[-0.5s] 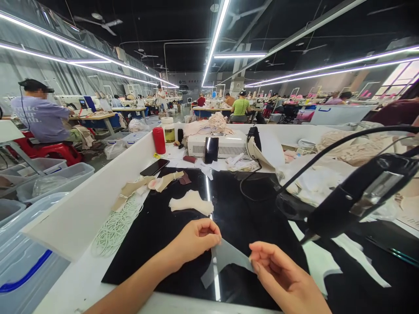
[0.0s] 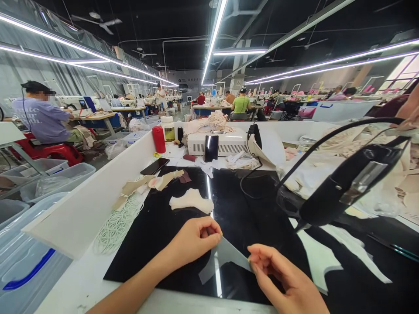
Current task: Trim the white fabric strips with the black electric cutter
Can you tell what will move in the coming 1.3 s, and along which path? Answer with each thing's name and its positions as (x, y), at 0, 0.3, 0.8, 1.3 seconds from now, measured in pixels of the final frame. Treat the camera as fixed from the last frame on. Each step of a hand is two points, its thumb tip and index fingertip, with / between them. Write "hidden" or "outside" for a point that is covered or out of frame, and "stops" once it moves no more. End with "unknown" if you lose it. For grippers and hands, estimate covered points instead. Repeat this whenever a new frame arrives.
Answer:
left hand: (220, 240)/(219, 242) (217, 239)/(221, 241) (219, 241)/(227, 249) (219, 242)/(225, 250)
right hand: (255, 260)/(248, 253) (258, 265)/(247, 255) (321, 230)/(326, 226) (310, 221)/(316, 215)

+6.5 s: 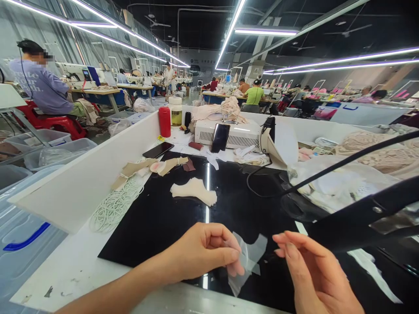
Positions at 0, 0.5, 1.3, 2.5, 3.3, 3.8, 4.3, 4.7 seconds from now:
translucent white fabric piece: (245, 258) (235, 252) (224, 248) (230, 246) (229, 244) (239, 260) (242, 266) (241, 265)
black electric cutter: (373, 215) (373, 215) (373, 215) (373, 215) (373, 215) (373, 215) (339, 204) (310, 195)
left hand: (257, 261)/(234, 258) (236, 247)/(231, 242) (211, 243)/(209, 249) (223, 248)/(227, 254) (225, 252)/(228, 254) (219, 259)/(225, 268) (220, 264)/(227, 270) (227, 260)/(229, 262)

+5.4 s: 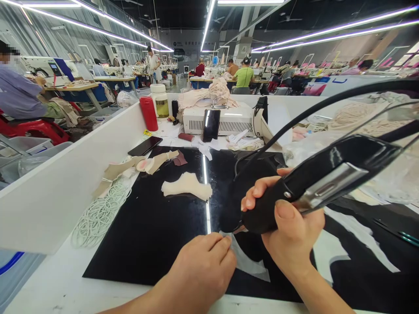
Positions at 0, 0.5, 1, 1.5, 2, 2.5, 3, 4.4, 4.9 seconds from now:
translucent white fabric piece: (242, 258) (242, 257) (243, 259) (243, 257) (243, 260) (250, 263) (247, 266) (244, 262) (244, 260)
black electric cutter: (316, 181) (301, 180) (288, 177) (320, 179) outside outside outside outside outside
left hand: (227, 253)/(229, 255) (225, 252)/(228, 257) (229, 254)/(229, 257) (228, 254)/(231, 255) (226, 261)/(233, 260) (254, 274)/(248, 263) (254, 279)/(255, 274) (253, 286)/(256, 270) (248, 278)/(251, 261)
right hand: (272, 196)/(279, 177) (266, 195)/(272, 176) (253, 189)/(260, 174) (276, 191)/(281, 174) (374, 256)/(349, 212) (373, 253)/(350, 216) (363, 247)/(349, 212) (381, 263)/(360, 223) (358, 252)/(347, 204)

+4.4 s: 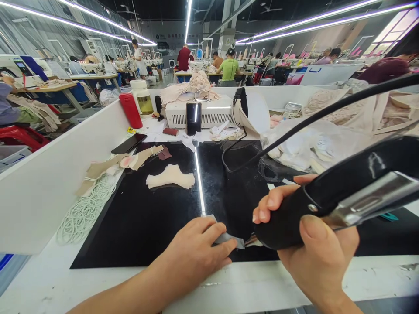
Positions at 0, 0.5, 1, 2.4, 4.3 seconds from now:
translucent white fabric piece: (224, 238) (222, 236) (204, 233) (200, 244) (211, 239)
black electric cutter: (340, 194) (332, 180) (248, 183) (211, 201) hidden
left hand: (231, 256)/(233, 243) (225, 250)/(228, 236) (187, 248)/(186, 237) (177, 261)/(183, 253) (197, 254)/(212, 229)
right hand: (296, 209)/(296, 186) (282, 204)/(287, 172) (212, 201)/(228, 179) (181, 211)/(205, 185) unknown

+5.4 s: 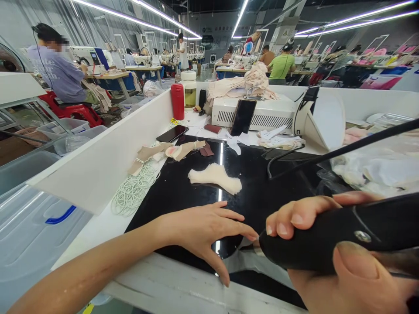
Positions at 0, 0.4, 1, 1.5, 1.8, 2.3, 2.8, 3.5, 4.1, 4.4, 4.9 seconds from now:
translucent white fabric piece: (252, 260) (245, 261) (242, 261) (252, 250) (247, 237) (240, 238) (240, 241) (241, 243) (241, 244) (243, 244) (245, 245)
black electric cutter: (357, 235) (347, 246) (341, 256) (394, 240) outside outside outside outside outside outside outside
left hand: (232, 289)/(261, 242) (230, 286)/(263, 244) (230, 282)/(262, 249) (231, 266)/(234, 251) (221, 223)/(217, 224) (250, 265)/(252, 229) (247, 282)/(250, 228) (246, 283)/(253, 229) (249, 286)/(256, 232) (249, 284)/(255, 231) (254, 290)/(256, 231)
right hand: (326, 225)/(341, 197) (330, 248)/(333, 210) (319, 254)/(328, 213) (360, 237)/(361, 203) (379, 211)/(392, 196) (338, 199)/(353, 188) (326, 199)/(346, 190) (352, 230)/(355, 208) (377, 261)/(370, 228) (374, 256)/(386, 228) (375, 244)/(389, 219)

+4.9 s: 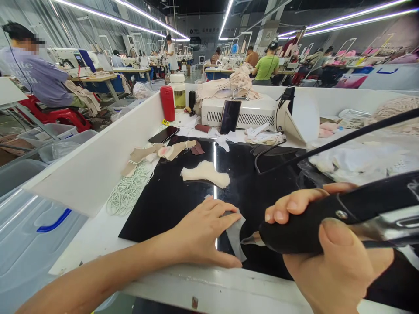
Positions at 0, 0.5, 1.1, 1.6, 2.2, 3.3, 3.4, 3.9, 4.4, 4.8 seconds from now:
translucent white fabric piece: (234, 233) (232, 232) (231, 234) (231, 233) (237, 240) (239, 240) (239, 241) (239, 233) stops
black electric cutter: (352, 216) (349, 213) (341, 213) (342, 217) (349, 211) (331, 222) (332, 223) (336, 213) (334, 220) (329, 223)
left hand: (242, 271)/(244, 220) (241, 267)/(243, 220) (241, 267)/(243, 219) (242, 267)/(242, 218) (229, 234)/(235, 238) (233, 251)/(240, 239) (233, 249)/(240, 237) (231, 263)/(242, 252) (233, 264)/(245, 251) (235, 269)/(245, 246)
right hand: (311, 209)/(328, 192) (314, 204)/(329, 190) (302, 209)/(316, 193) (307, 217)/(318, 195) (322, 198)/(342, 187) (308, 221)/(316, 196) (302, 215)/(315, 194) (299, 202)/(318, 189) (296, 210)/(311, 193) (297, 217)/(310, 194)

